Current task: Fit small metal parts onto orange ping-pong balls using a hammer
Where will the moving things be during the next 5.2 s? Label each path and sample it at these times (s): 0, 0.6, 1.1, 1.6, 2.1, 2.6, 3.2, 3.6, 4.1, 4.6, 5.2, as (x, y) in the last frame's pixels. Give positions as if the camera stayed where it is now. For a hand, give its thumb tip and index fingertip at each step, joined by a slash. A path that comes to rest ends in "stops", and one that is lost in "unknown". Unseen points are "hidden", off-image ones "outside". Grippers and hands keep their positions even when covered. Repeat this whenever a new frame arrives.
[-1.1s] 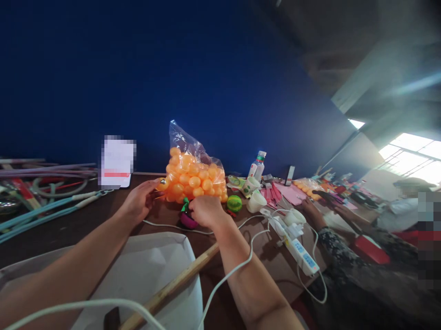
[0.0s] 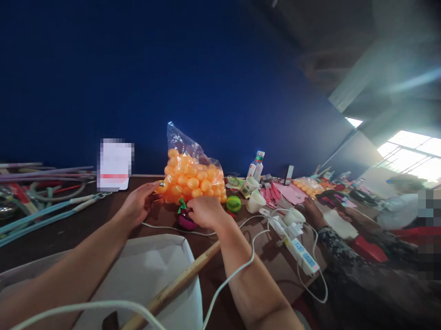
orange ping-pong ball with metal fitting: (161, 186) (160, 186) (162, 185) (167, 186) (172, 189) stops
left hand: (160, 185)/(160, 184) (160, 185)/(160, 183) (160, 184)/(162, 181) (163, 187)/(167, 181) (171, 190)/(174, 185) (173, 190)/(175, 185) stops
right hand: (192, 213)/(190, 214) (183, 199)/(179, 198) (173, 201)/(171, 200) (177, 189)/(181, 188) (178, 189)/(181, 188) (178, 190)/(180, 189) (179, 190)/(182, 191) stops

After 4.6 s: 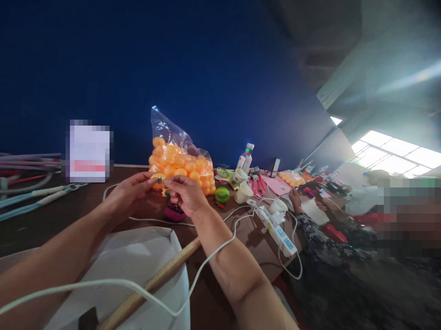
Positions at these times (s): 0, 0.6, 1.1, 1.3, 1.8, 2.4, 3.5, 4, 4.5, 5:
orange ping-pong ball with metal fitting: (158, 182) (158, 181) (158, 182) (159, 181) (158, 181) (158, 183) (157, 180) (144, 176) stops
wooden-handled hammer: (160, 278) (160, 278) (160, 278) (160, 278) (160, 278) (160, 278) (160, 278) (168, 271) (149, 225) (168, 185)
left hand: (160, 181)/(160, 177) (160, 180)/(161, 178) (158, 179)/(161, 177) (158, 179)/(161, 177) (158, 180)/(161, 177) (159, 181)/(160, 179) (156, 180)/(162, 176) (141, 175)/(144, 172) stops
right hand: (164, 181)/(169, 183) (165, 181)/(169, 184) (166, 181)/(169, 184) (165, 181)/(170, 183) (165, 181)/(170, 183) (164, 182)/(169, 184) (162, 179)/(169, 182) (142, 329)/(149, 306) (131, 230)/(140, 230) (166, 184)/(168, 189)

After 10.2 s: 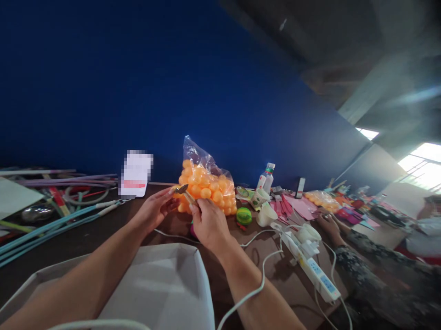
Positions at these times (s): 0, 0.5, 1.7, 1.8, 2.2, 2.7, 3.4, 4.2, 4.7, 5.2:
orange ping-pong ball with metal fitting: (177, 192) (173, 189) (175, 191) (175, 191) (176, 193) (177, 194) (177, 193) (179, 194) (181, 197) (183, 201)
wooden-handled hammer: (195, 205) (180, 269) (181, 292) stops
left hand: (176, 192)/(178, 189) (170, 190)/(172, 187) (171, 192)/(176, 188) (171, 192)/(176, 188) (172, 192)/(178, 189) (173, 194)/(178, 190) (174, 194)/(178, 190) (175, 195)/(179, 191) (177, 197)/(184, 192) (181, 200)/(186, 195)
right hand: (193, 206)/(193, 207) (161, 290)/(166, 283) (203, 223)/(203, 227) (204, 223)/(202, 226) (204, 226)/(203, 226) (207, 227)/(203, 227) (199, 213)/(200, 214) (185, 209)/(194, 207) (191, 202)/(192, 201) (191, 201)/(191, 199)

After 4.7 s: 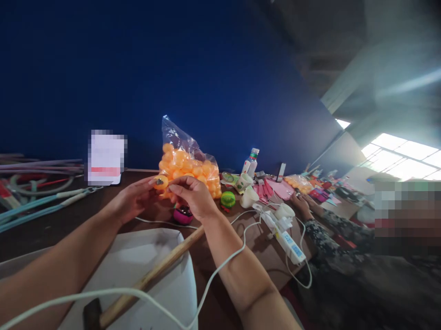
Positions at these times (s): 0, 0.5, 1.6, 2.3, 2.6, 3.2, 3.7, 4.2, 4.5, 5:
orange ping-pong ball with metal fitting: (161, 182) (164, 186) (165, 189) (165, 189) (166, 190) (166, 191) (167, 188) (166, 190) (167, 191) (164, 188)
left hand: (156, 182)/(164, 177) (161, 186)/(167, 180) (165, 186)/(170, 184) (164, 187)/(171, 185) (165, 188)/(171, 187) (165, 190)/(170, 189) (161, 187)/(170, 186) (165, 188)/(171, 187) (166, 190)/(171, 187) (164, 186)/(172, 186)

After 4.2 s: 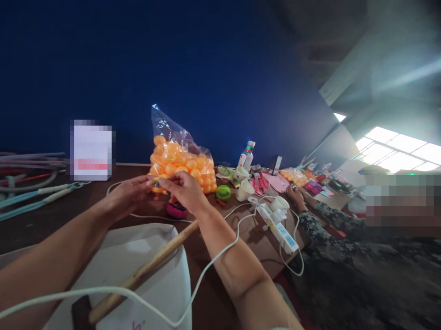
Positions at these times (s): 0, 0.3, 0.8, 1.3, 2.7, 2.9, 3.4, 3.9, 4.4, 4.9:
orange ping-pong ball with metal fitting: (157, 184) (158, 186) (156, 183) (157, 183) (146, 172) stops
wooden-handled hammer: (145, 271) (145, 271) (145, 271) (145, 271) (167, 191) (172, 178) (169, 181) (169, 184) stops
left hand: (156, 182)/(163, 181) (157, 184)/(163, 181) (155, 181)/(164, 180) (156, 182)/(164, 179) (137, 171)/(143, 166) (137, 172)/(142, 168) (138, 172)/(143, 169) (140, 172)/(143, 169) stops
right hand: (157, 181)/(168, 182) (158, 180)/(168, 182) (158, 178)/(164, 180) (161, 178)/(166, 179) (163, 192)/(165, 199) (171, 181)/(172, 187) (167, 185)/(169, 184) stops

